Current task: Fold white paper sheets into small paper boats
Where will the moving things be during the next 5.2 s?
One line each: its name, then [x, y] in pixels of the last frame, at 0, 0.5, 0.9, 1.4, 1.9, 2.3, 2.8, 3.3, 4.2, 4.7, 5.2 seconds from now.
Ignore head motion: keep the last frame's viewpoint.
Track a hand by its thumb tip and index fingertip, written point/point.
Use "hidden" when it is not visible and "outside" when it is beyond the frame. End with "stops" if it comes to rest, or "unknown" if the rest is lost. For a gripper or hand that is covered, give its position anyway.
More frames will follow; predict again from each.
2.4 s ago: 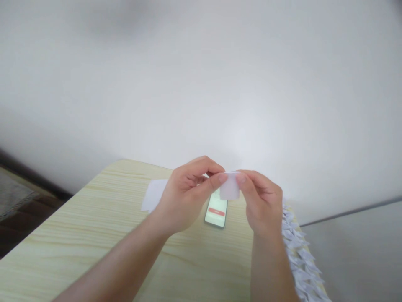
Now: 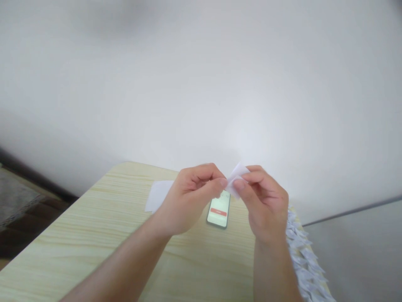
small folded white paper: [236, 179] [237, 177] [238, 179] [236, 182] [239, 181] [238, 190] [237, 194] [226, 180] [232, 190] [228, 193] [233, 196]
left hand: [227, 179]/[222, 197] [228, 182]/[224, 197] [229, 182]/[225, 193] [230, 180]/[226, 191] [228, 180]/[226, 190] [228, 184]/[223, 199] [223, 189]/[218, 203] [216, 175]/[210, 191] [225, 186]/[223, 186] [215, 186]/[220, 186] [219, 188]/[223, 193]
right hand: [237, 182]/[237, 184] [237, 178]/[242, 181] [241, 180]/[247, 185] [238, 180]/[246, 183] [239, 181]/[252, 172] [235, 185]/[239, 172] [230, 189]/[232, 186] [235, 188]/[229, 184] [233, 187]/[233, 183] [233, 191]/[230, 190] [236, 190]/[231, 191]

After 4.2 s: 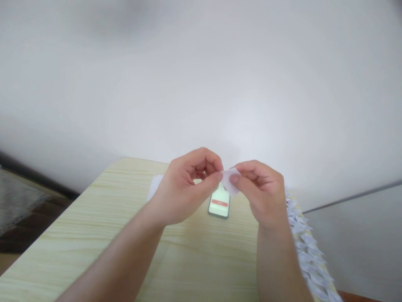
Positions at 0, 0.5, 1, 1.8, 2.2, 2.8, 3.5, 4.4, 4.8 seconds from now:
small folded white paper: [231, 180] [227, 182] [232, 185] [230, 183] [227, 225] outside outside outside outside
left hand: [223, 175]/[222, 176] [213, 176]/[219, 175] [217, 177]/[222, 182] [226, 177]/[223, 187] [216, 226]/[208, 235] outside outside outside outside
right hand: [232, 177]/[232, 173] [232, 180]/[228, 179] [235, 179]/[230, 180] [233, 174]/[231, 178] [229, 230]/[228, 211] outside outside outside outside

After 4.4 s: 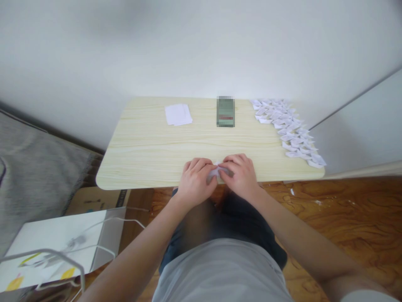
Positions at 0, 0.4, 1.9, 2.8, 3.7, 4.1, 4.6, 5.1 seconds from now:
small folded white paper: [215, 173] [218, 178] [218, 177] [217, 178] [215, 177] [216, 182] [220, 180] [220, 182]
left hand: [214, 176]/[218, 169] [214, 184]/[217, 176] [213, 182]/[216, 180] [213, 178]/[211, 179] [206, 184]/[213, 181] [209, 189]/[214, 187] [215, 178]/[214, 176] [209, 180]/[211, 181]
right hand: [221, 171]/[219, 167] [222, 184]/[218, 173] [222, 181]/[219, 177] [222, 178]/[226, 180] [223, 190]/[216, 180] [225, 188]/[219, 187] [226, 177]/[225, 174] [231, 178]/[229, 179]

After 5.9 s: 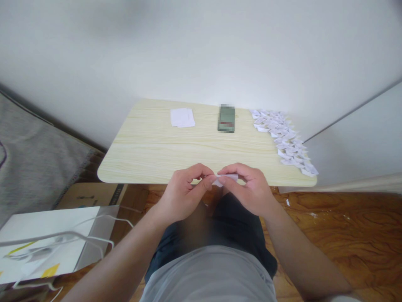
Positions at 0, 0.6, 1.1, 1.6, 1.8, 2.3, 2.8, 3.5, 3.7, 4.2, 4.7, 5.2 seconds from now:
small folded white paper: [222, 180] [217, 179] [216, 171] [220, 147] [219, 147] [217, 147] [217, 149] [220, 145] [219, 145] [220, 144] [222, 153] [222, 158]
left hand: [215, 178]/[215, 183] [212, 174]/[209, 183] [209, 166]/[208, 172] [214, 144]/[213, 147] [215, 144]/[213, 148] [213, 144]/[213, 147] [215, 148]/[216, 150] [215, 145]/[216, 143] [213, 144]/[213, 141] [215, 143]/[215, 141] [218, 150]/[217, 156] [219, 150]/[216, 158]
right hand: [222, 178]/[219, 174] [224, 174]/[223, 177] [226, 167]/[223, 173] [221, 148]/[220, 145] [222, 149]/[220, 145] [223, 150]/[221, 147] [220, 153]/[217, 149] [219, 152]/[216, 148] [216, 156]/[215, 149] [217, 159]/[212, 146] [227, 152]/[225, 145] [223, 158]/[228, 164]

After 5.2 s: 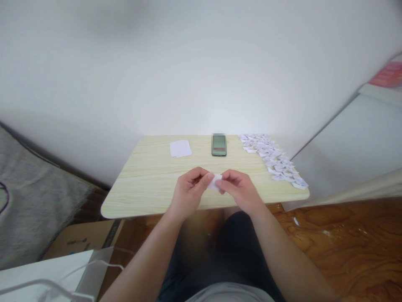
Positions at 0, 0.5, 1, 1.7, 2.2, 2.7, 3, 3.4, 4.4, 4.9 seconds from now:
small folded white paper: [215, 181] [216, 177] [220, 178] [220, 181] [216, 178] [215, 183] [217, 182] [218, 181] [217, 191] [217, 191]
left hand: [212, 175]/[211, 182] [212, 175]/[214, 179] [213, 184]/[219, 180] [215, 188]/[220, 189] [211, 181]/[209, 180] [213, 185]/[214, 183] [212, 186]/[214, 179] [211, 181]/[214, 178] [213, 194]/[216, 194] [213, 193]/[214, 194]
right hand: [216, 181]/[222, 186] [216, 180]/[221, 187] [219, 183]/[220, 188] [221, 187]/[225, 192] [217, 192]/[220, 180] [221, 185]/[222, 184] [227, 184]/[223, 184] [223, 185]/[219, 185] [222, 196]/[219, 192] [223, 193]/[221, 193]

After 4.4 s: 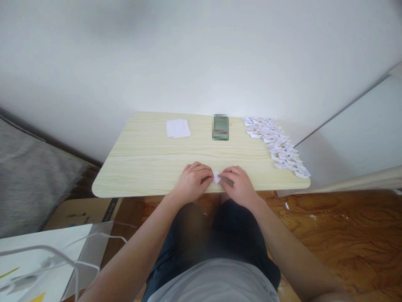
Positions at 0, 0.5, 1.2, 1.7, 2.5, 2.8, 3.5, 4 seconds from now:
small folded white paper: [216, 176] [216, 176] [216, 177] [216, 177] [214, 187] [215, 195] [215, 182] [216, 182]
left hand: [212, 179]/[215, 179] [212, 177]/[213, 179] [213, 173]/[211, 175] [213, 173]/[210, 175] [207, 190]/[213, 185] [208, 195]/[213, 197] [213, 179]/[209, 178] [209, 180]/[209, 180]
right hand: [221, 181]/[218, 177] [222, 178]/[221, 178] [220, 174]/[223, 178] [220, 174]/[224, 176] [219, 196]/[214, 183] [222, 194]/[213, 192] [217, 180]/[218, 178] [220, 181]/[222, 179]

